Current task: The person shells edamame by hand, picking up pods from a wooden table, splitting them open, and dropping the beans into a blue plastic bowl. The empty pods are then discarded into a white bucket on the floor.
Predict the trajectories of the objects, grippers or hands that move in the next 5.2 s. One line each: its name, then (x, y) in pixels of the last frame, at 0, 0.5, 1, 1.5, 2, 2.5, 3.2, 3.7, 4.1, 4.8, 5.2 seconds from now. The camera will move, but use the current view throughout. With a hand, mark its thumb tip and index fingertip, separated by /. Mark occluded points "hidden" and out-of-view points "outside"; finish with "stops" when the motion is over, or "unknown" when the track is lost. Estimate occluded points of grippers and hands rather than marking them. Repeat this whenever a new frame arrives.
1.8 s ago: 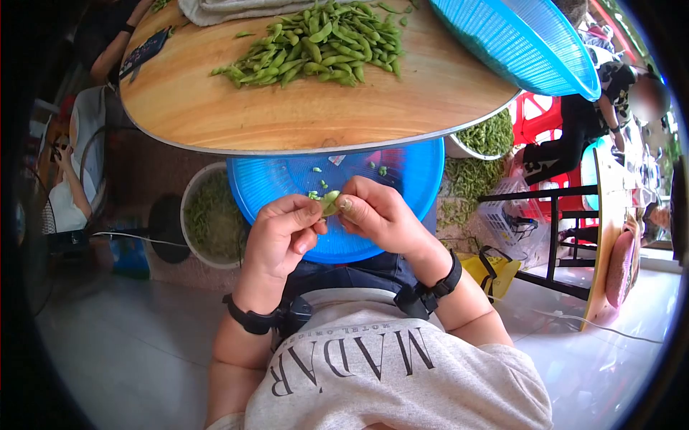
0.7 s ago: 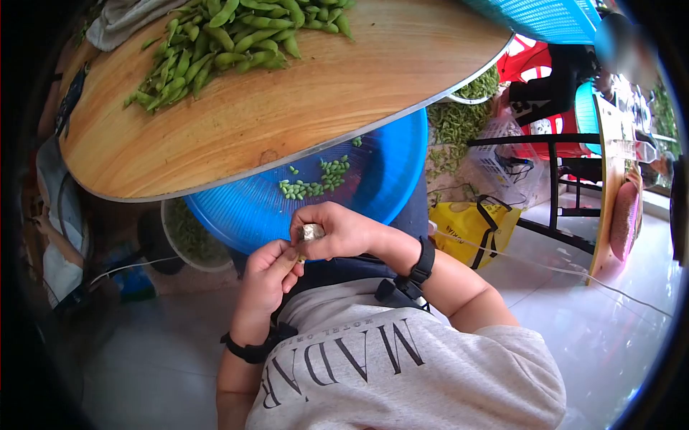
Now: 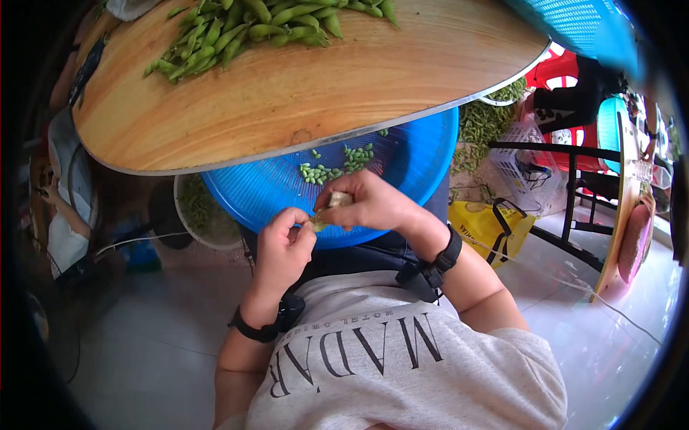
green edamame pod: hidden hidden hidden (303, 193) (317, 236) (314, 245) (309, 215) (312, 233) (296, 221) hidden hidden
green edamame pod: hidden hidden hidden hidden hidden hidden hidden hidden hidden (178, 108) (241, 198)
left hand: (310, 228)/(310, 231) (295, 230)/(296, 234) (191, 214)/(186, 210) (299, 200)/(305, 191) (314, 243)/(310, 233) (306, 248)/(301, 245) (300, 215)/(303, 219) (304, 229)/(314, 233) (285, 227)/(283, 223) (160, 186)/(135, 159) (259, 221)/(232, 197)
right hand: (329, 217)/(325, 214) (321, 203)/(323, 201) (350, 143)/(342, 132) (315, 210)/(317, 199) (333, 205)/(330, 240) (307, 226)/(326, 250) (314, 214)/(327, 236) (319, 241)/(326, 228) (326, 218)/(335, 201) (195, 100)/(207, 90) (255, 166)/(261, 206)

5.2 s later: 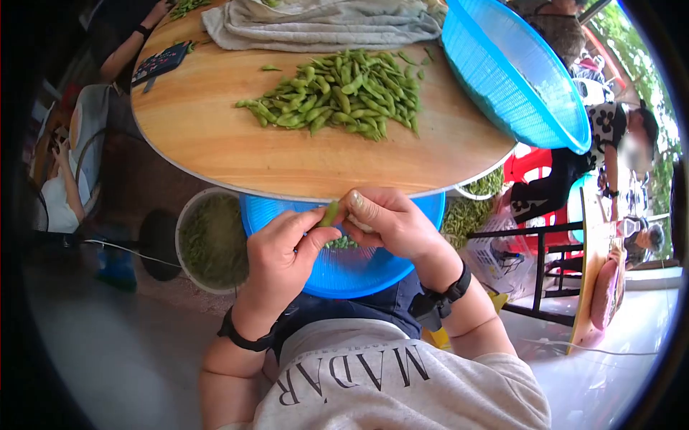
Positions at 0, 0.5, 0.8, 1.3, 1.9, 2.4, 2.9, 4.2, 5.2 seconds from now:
green edamame pod: (329, 214) (360, 236) (362, 240) (359, 246) (358, 267) (352, 244) (323, 241) hidden hidden
green edamame pod: hidden hidden hidden hidden hidden hidden hidden (327, 208) (369, 235)
left hand: (334, 233)/(325, 211) (354, 249)/(354, 232) (356, 255)/(356, 240) (346, 244)/(352, 249) (352, 263)/(354, 274) (344, 242)/(347, 241) (314, 243)/(317, 236) (327, 226)/(325, 214) (360, 239)/(362, 242)
right hand: (353, 194)/(337, 224) (377, 222)/(361, 250) (370, 228)/(365, 252) (365, 260)/(363, 253) (368, 278)/(360, 261) (361, 248)/(356, 235) (359, 239)/(362, 235) (358, 186)/(345, 205) (375, 234)/(372, 247)

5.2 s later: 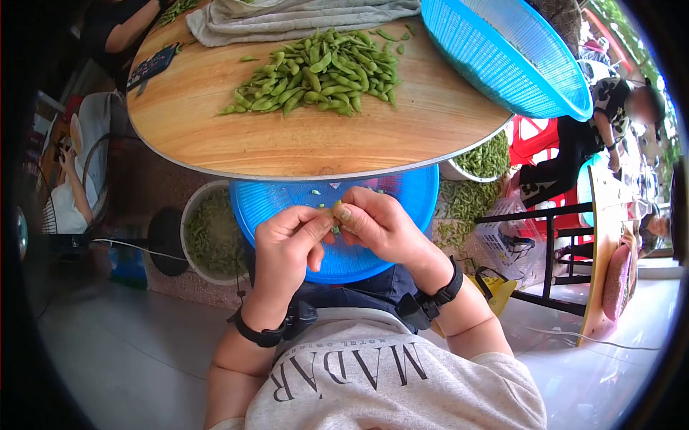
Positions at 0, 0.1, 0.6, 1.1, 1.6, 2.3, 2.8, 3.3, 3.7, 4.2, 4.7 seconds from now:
green edamame pod: (336, 211) (331, 220) (335, 220) (342, 222) (342, 229) (335, 224) (344, 238) (344, 225) (329, 234) hidden hidden
left hand: (326, 214)/(331, 219) (316, 211)/(324, 221) (325, 223)/(329, 228) (336, 231)/(337, 215) (336, 232)/(341, 222) (329, 222)/(336, 228) (341, 235)/(348, 233) (333, 233)/(334, 227) (330, 235)/(325, 226) (194, 245)/(193, 240) (222, 117)/(222, 106)
right hand: (339, 208)/(341, 223) (339, 216)/(342, 229) (335, 234)/(338, 213) (355, 222)/(349, 223) (353, 229)/(351, 230) (350, 225)/(351, 214) (351, 226)/(349, 222) (357, 217)/(355, 212) (335, 236)/(338, 233) (343, 208)/(336, 202) (314, 225)/(311, 217)

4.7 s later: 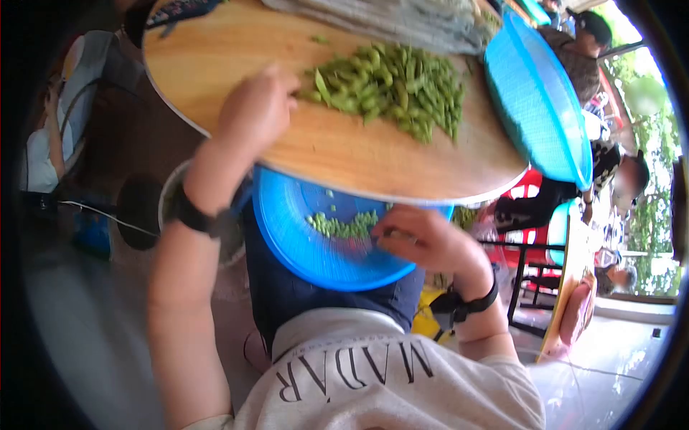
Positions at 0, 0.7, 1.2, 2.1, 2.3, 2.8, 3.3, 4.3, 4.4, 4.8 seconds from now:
green edamame pod: (298, 94) (384, 231) (409, 247) (406, 249) (403, 247) (395, 235) (393, 248) hidden hidden hidden
left hand: (289, 99)/(291, 85) (383, 251)/(382, 240) (411, 261)/(413, 251) (403, 265)/(407, 254) (403, 265)/(407, 253) (395, 243)/(395, 246) (394, 244)/(395, 253) (263, 216)/(256, 196) (292, 205)/(292, 193) (372, 176)/(376, 165)
right hand: (387, 246)/(382, 236) (387, 245)/(388, 244) (431, 239)/(410, 259) (428, 239)/(412, 261) (421, 239)/(405, 258) (407, 238)/(401, 251) (399, 259)/(401, 247) (402, 181)/(413, 177) (377, 132)/(394, 134) (381, 184)/(387, 176)

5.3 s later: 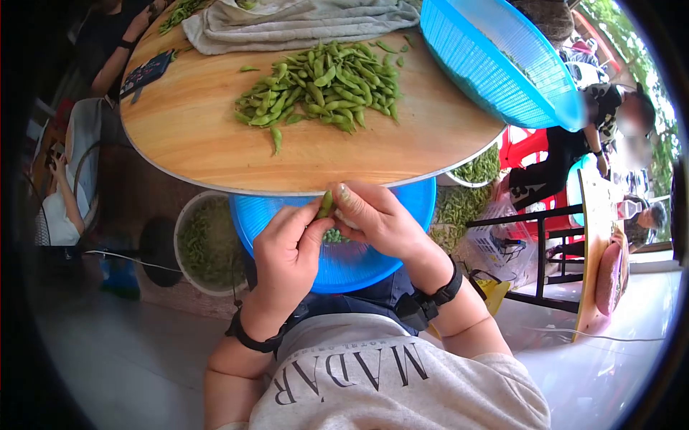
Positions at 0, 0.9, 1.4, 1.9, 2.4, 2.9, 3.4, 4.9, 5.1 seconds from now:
green edamame pod: (325, 204) (342, 229) (337, 233) (330, 213) (326, 230) (336, 237) (348, 248) hidden hidden
left hand: (326, 218)/(323, 197) (340, 243)/(335, 225) (336, 242)/(334, 228) (314, 215)/(324, 223) (319, 229)/(325, 236) (327, 237)/(332, 242) (341, 249)/(345, 248) (314, 230)/(318, 228) (310, 229)/(320, 235)
right hand: (340, 187)/(331, 218) (354, 211)/(346, 242) (342, 218)/(341, 238) (341, 214)/(336, 232) (332, 230)/(337, 219) (345, 239)/(348, 221) (356, 237)/(349, 230) (329, 227)/(328, 230) (328, 241)/(328, 242)

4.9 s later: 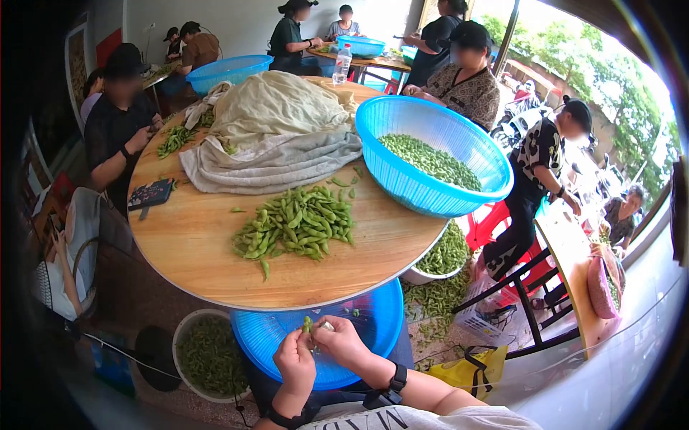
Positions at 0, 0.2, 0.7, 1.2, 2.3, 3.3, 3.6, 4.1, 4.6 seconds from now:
green edamame pod: (307, 325) (305, 325) (313, 328) (298, 333) (308, 333) (309, 333) (304, 338) (297, 348) (300, 353)
left hand: (301, 333)/(305, 332) (298, 332)/(306, 336) (309, 334)/(315, 337) (284, 343)/(291, 340) (306, 340)/(310, 343) (302, 337)/(305, 340) (302, 342)/(305, 346) (302, 350)/(305, 353) (303, 353)/(308, 355)
right hand: (312, 329)/(311, 332) (313, 340)/(314, 342) (318, 336)/(319, 343) (280, 368)/(269, 354) (316, 341)/(319, 338) (315, 339)/(316, 335) (309, 345)/(307, 339) (307, 353)/(304, 344) (311, 358)/(303, 350)

